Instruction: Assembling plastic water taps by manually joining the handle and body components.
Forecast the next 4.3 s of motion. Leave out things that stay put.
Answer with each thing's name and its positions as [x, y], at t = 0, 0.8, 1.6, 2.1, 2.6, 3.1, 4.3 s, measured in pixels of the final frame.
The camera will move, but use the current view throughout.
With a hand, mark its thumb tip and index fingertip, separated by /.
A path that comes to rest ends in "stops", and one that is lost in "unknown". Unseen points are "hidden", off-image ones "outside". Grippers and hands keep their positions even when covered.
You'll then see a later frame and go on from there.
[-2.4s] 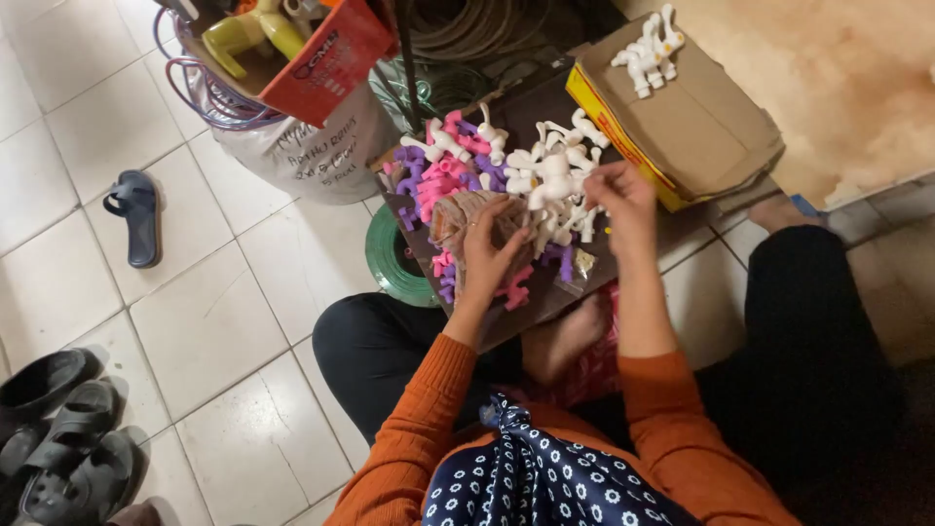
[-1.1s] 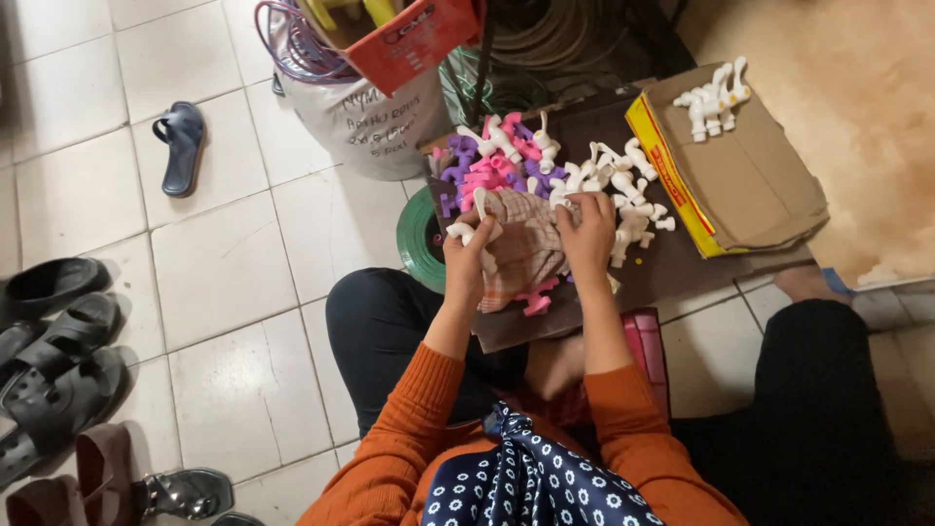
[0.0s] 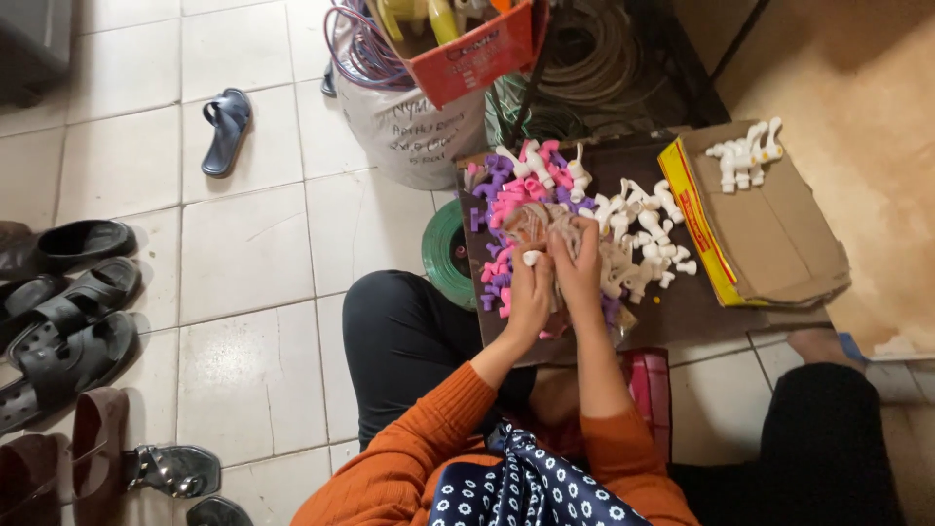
beige checked cloth: [544, 234] [538, 235] [538, 249] [553, 263] [568, 246] [707, 250] [720, 220]
white plastic tap: [536, 256] [535, 262] [523, 277] [528, 272] [507, 250] [535, 250] [561, 237]
left hand: [542, 255]/[543, 245] [499, 241]/[532, 218] [548, 272]/[526, 228] [546, 279]/[543, 253] [522, 231]/[516, 225] [556, 257]/[564, 230] [569, 262]/[553, 210]
right hand: [554, 235]/[572, 222] [556, 262]/[583, 234] [541, 262]/[555, 238] [541, 265]/[561, 244] [529, 288]/[573, 249] [577, 262]/[600, 244] [599, 222]/[610, 207]

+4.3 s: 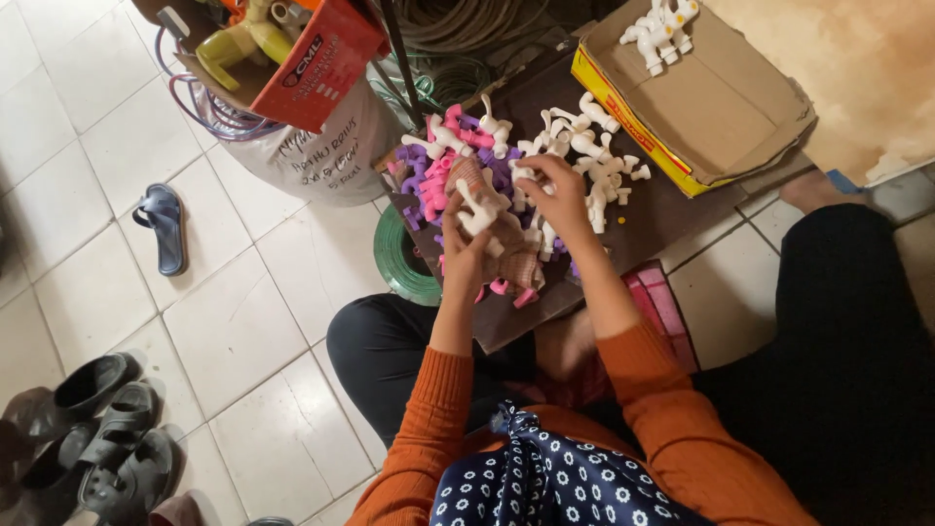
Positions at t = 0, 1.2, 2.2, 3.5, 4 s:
white plastic tap: [479, 215] [475, 237] [484, 250] stops
small white threaded tap connector: [523, 174] [539, 225] [527, 236] stops
left hand: [495, 237]/[461, 190] [504, 241]/[496, 223] [517, 247]/[503, 220] [506, 241]/[509, 219] [504, 243]/[510, 226]
right hand: [514, 181]/[516, 162] [545, 229]/[552, 213] [526, 231]/[527, 220] [512, 250]/[522, 220] [517, 248]/[523, 222]

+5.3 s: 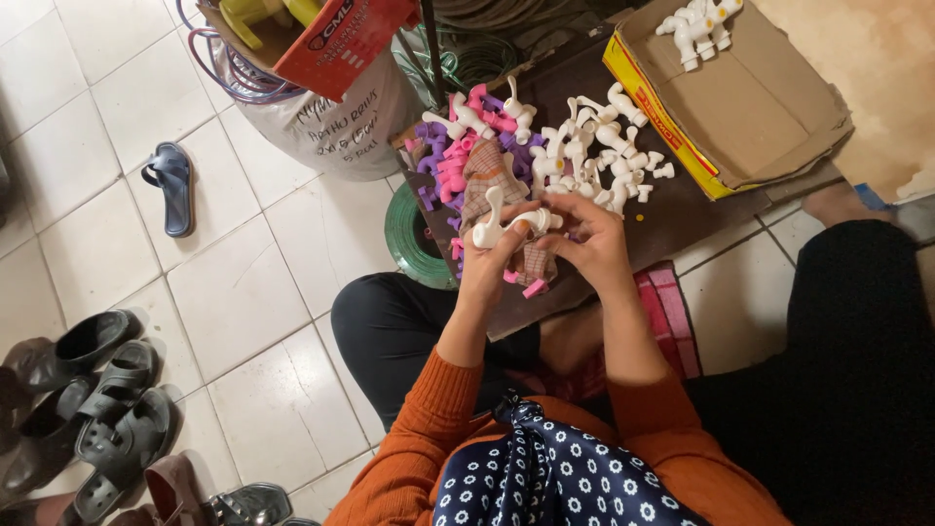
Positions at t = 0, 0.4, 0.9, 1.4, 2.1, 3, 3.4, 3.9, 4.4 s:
white plastic tap: [501, 226] [504, 229] [504, 230] [505, 238] [505, 234] [500, 248] [492, 210] [519, 200] [690, 41]
small white threaded tap connector: [552, 221] [553, 223] [558, 230] [550, 229] [545, 230] [538, 241] [527, 203] [549, 222] [683, 80]
left hand: [520, 226]/[526, 205] [524, 228]/[529, 203] [526, 229]/[527, 200] [528, 236]/[529, 214] [525, 234]/[524, 199] [527, 252]/[533, 230] [508, 216]/[511, 188] [484, 210]/[493, 168] [547, 188]/[542, 158]
right hand: [529, 241]/[543, 201] [531, 237]/[543, 207] [525, 245]/[539, 207] [540, 231]/[540, 221] [525, 245]/[533, 219] [525, 242]/[525, 234] [537, 211]/[543, 177] [513, 214]/[540, 173] [681, 48]/[705, 25]

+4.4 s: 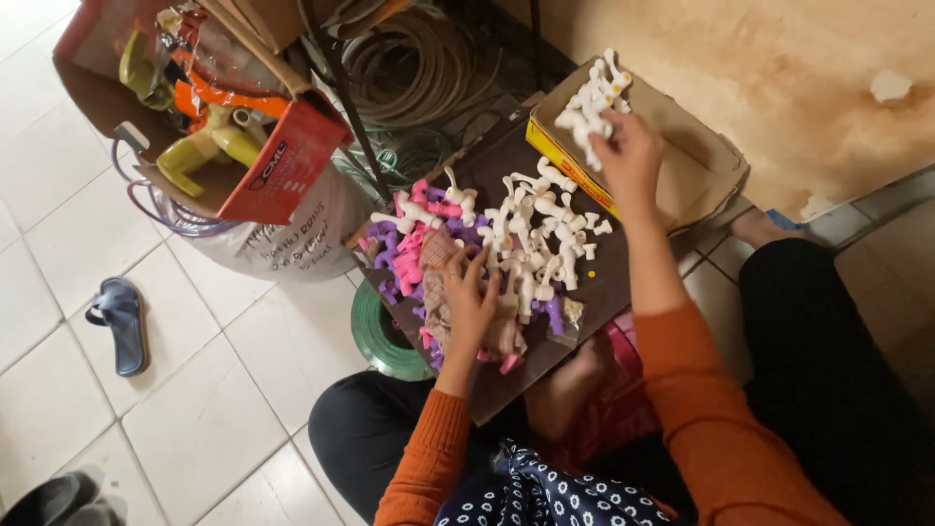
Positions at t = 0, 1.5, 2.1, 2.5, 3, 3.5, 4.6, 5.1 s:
beige checked cloth: [456, 289] [456, 289] [456, 289] [460, 326] [464, 305] [438, 330] [456, 345] [450, 341]
white plastic tap: [593, 131] [576, 121] stops
white plastic tap with yellow dot: hidden [499, 233] [427, 293] [416, 314] [408, 291] [429, 283] [451, 270] [439, 308]
small white threaded tap connector: [596, 161] [587, 140] stops
left hand: [500, 273]/[489, 247] [509, 280]/[491, 258] [438, 301]/[407, 285] [427, 313]/[420, 303] [418, 290]/[413, 284] [457, 286]/[436, 266] [447, 283]/[432, 256] [455, 290]/[458, 274]
right hand: [588, 136]/[602, 117] [502, 222]/[502, 209] [468, 289]/[472, 267] [476, 288]/[469, 277] [475, 250]/[482, 232] [444, 241]/[446, 240] [458, 284]/[466, 266] [456, 277]/[452, 261]

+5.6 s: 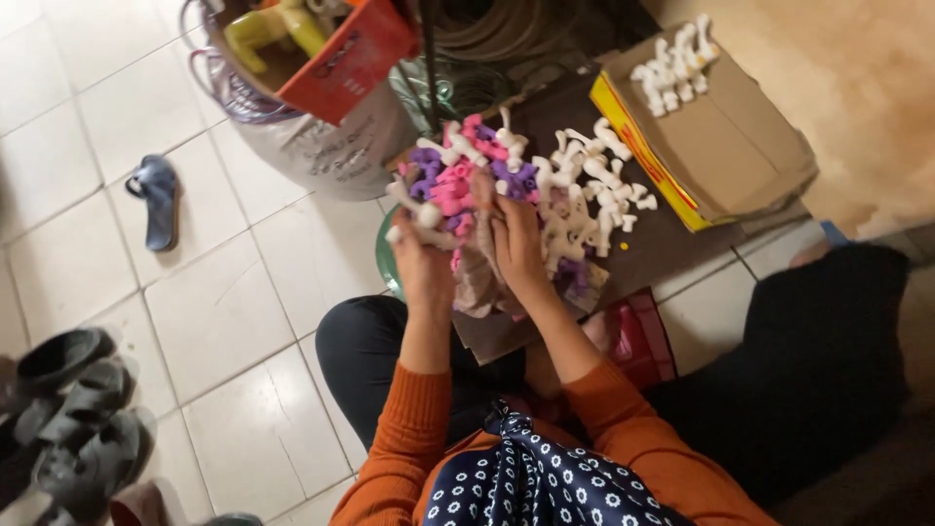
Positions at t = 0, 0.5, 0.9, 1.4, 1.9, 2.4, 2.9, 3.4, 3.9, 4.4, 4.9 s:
beige checked cloth: [479, 260] [504, 254] [496, 222] stops
white plastic tap with yellow dot: [421, 224] [411, 197] [453, 218] [467, 219] [460, 236] [467, 248] [464, 252] [465, 251] [456, 252] [465, 259] [461, 260]
small white threaded tap connector: hidden hidden [638, 206] [558, 199] [512, 234] [519, 240] [522, 239] [524, 238] [509, 237] stops
left hand: [397, 218]/[407, 204] [420, 204]/[395, 188] [486, 231]/[441, 192] [497, 230]/[476, 204] [496, 235]/[474, 225] [504, 251]/[482, 238] [501, 249]/[479, 237] [505, 250]/[480, 238] [495, 247]/[473, 230] [491, 255]/[471, 242] [487, 251]/[465, 240]
right hand: [494, 215]/[490, 196] [514, 219]/[504, 199] [628, 218]/[636, 205] [551, 212]/[567, 187] [495, 241]/[501, 216] [498, 249]/[508, 226] [505, 252]/[514, 224] [505, 247]/[516, 223] [488, 261]/[515, 201] [490, 258]/[501, 229] [484, 257]/[493, 226]

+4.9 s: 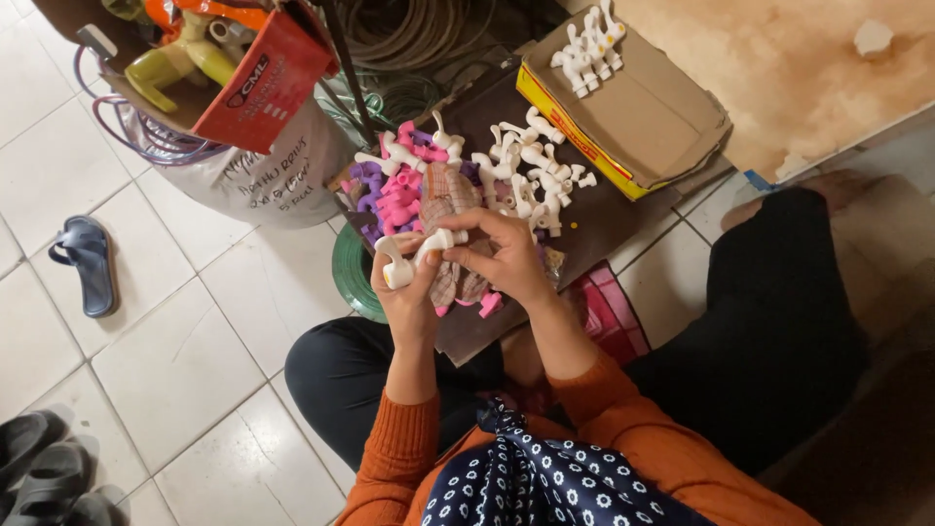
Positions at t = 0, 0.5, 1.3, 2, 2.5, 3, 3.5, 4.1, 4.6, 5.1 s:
white plastic tap with yellow dot: [412, 262] [406, 257] [426, 260] [408, 258] [415, 260] [432, 249] [446, 238] [460, 233] [473, 214] [483, 212]
small white threaded tap connector: [456, 237] [451, 237] [472, 238] [463, 241] [468, 241] [486, 230] [497, 225] [512, 219] [520, 205] [524, 208]
left hand: [435, 249]/[413, 241] [432, 249]/[411, 241] [455, 257]/[423, 257] [440, 248]/[422, 234] [450, 251]/[430, 234] [469, 238]/[450, 221] [478, 231]/[460, 215] [497, 226]/[478, 211] [506, 207]/[490, 196] [514, 213]/[497, 200]
right hand: [433, 255]/[436, 222] [435, 257]/[432, 221] [457, 248]/[457, 228] [437, 258]/[450, 233] [448, 255]/[454, 226] [466, 249]/[473, 217] [472, 241]/[482, 207] [488, 228]/[493, 206] [494, 225]/[510, 182] [507, 214]/[511, 198]

